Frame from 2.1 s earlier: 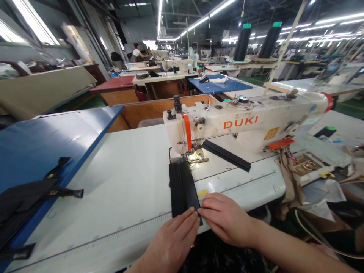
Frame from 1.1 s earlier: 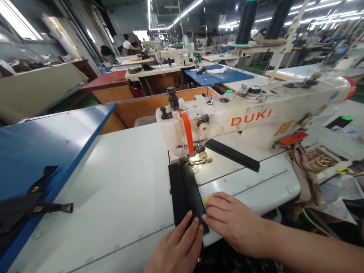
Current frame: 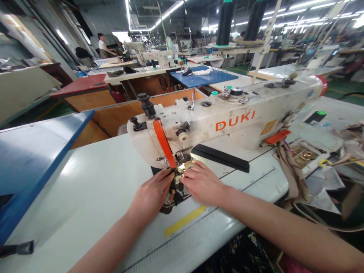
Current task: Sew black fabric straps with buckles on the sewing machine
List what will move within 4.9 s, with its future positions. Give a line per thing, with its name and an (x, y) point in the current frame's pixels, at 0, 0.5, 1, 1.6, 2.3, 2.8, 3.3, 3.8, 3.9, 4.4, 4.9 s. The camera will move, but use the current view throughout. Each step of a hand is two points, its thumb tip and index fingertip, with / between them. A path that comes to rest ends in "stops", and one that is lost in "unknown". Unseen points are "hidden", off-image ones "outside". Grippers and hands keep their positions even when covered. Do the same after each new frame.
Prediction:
black zipper panel: (168, 178) (154, 202) (150, 204) (150, 244) (158, 215) (157, 223) (153, 234) (136, 231) (134, 228) (148, 232) (152, 233)
black fabric strip: (220, 160) (220, 160) (220, 160) (220, 160) (220, 160) (219, 156) (266, 232) outside (145, 272) (160, 257) (164, 259)
left hand: (170, 181)/(174, 175) (151, 245)/(172, 219) (160, 226)/(174, 214) (141, 205)/(140, 190) (142, 171)/(139, 163) (147, 204)/(150, 190) (151, 244)/(161, 222) outside/(166, 238) (138, 254)/(155, 225) (148, 222)/(160, 201) (153, 228)/(165, 204)
right hand: (185, 183)/(185, 184) (191, 182)/(187, 185) (195, 188)/(190, 189) (186, 212)/(175, 203) (184, 219)/(174, 202) (236, 153)/(233, 155) (289, 233)/(281, 219) (151, 196)/(154, 209) (156, 188)/(155, 194) (163, 260)/(154, 220) outside/(162, 235)

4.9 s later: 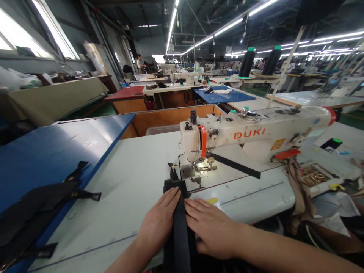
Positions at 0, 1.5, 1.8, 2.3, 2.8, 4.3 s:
black zipper panel: (172, 212) (183, 204) (183, 204) (183, 205) (181, 219) (190, 211)
black fabric strip: (181, 231) (195, 216) (195, 216) (195, 217) (196, 221) (202, 206)
left hand: (172, 209)/(183, 194) (185, 198)/(192, 186) (185, 198)/(193, 184) (184, 196)/(193, 185) (185, 190)/(193, 183) (194, 181)/(195, 176)
right hand: (189, 253)/(179, 216) (193, 241)/(187, 210) (193, 241)/(187, 212) (194, 233)/(188, 211) (195, 198)/(193, 196) (198, 188)/(195, 186)

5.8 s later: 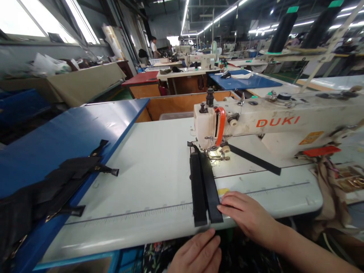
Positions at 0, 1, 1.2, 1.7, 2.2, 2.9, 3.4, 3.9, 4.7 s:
black zipper panel: (198, 190) (197, 179) (198, 178) (197, 179) (198, 179) (198, 181) (198, 181) (196, 164) (197, 155)
black fabric strip: (211, 188) (208, 184) (208, 182) (208, 184) (208, 184) (208, 183) (208, 183) (205, 166) (204, 157)
left hand: (216, 259)/(220, 255) (204, 226)/(214, 217) (205, 227)/(214, 218) (203, 225)/(214, 219) (207, 227)/(216, 220) (211, 229)/(217, 219) (211, 228)/(217, 219) (208, 191)/(211, 187) (202, 161)/(203, 159)
right hand: (230, 215)/(218, 211) (229, 218)/(219, 211) (229, 219)/(219, 211) (229, 220)/(218, 212) (230, 220)/(219, 212) (228, 226)/(217, 219) (225, 227)/(216, 219) (214, 191)/(215, 191) (209, 167)/(211, 170)

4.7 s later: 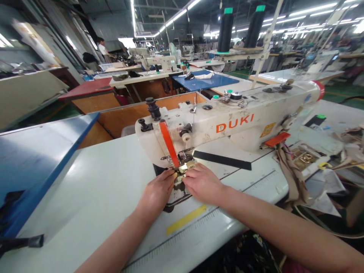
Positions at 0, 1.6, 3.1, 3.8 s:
black zipper panel: (169, 173) outside (147, 248) outside
black fabric strip: (222, 160) hidden hidden (155, 208)
left hand: (174, 180)/(177, 176) (40, 242)/(38, 220) outside (134, 264)/(147, 228)

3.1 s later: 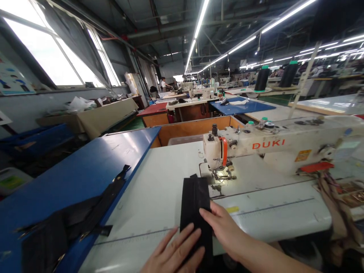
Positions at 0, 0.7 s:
black zipper panel: (195, 216) (191, 238)
left hand: (181, 259)/(206, 251) (184, 226)/(195, 205)
right hand: (198, 210)/(192, 206) (186, 225)/(189, 229)

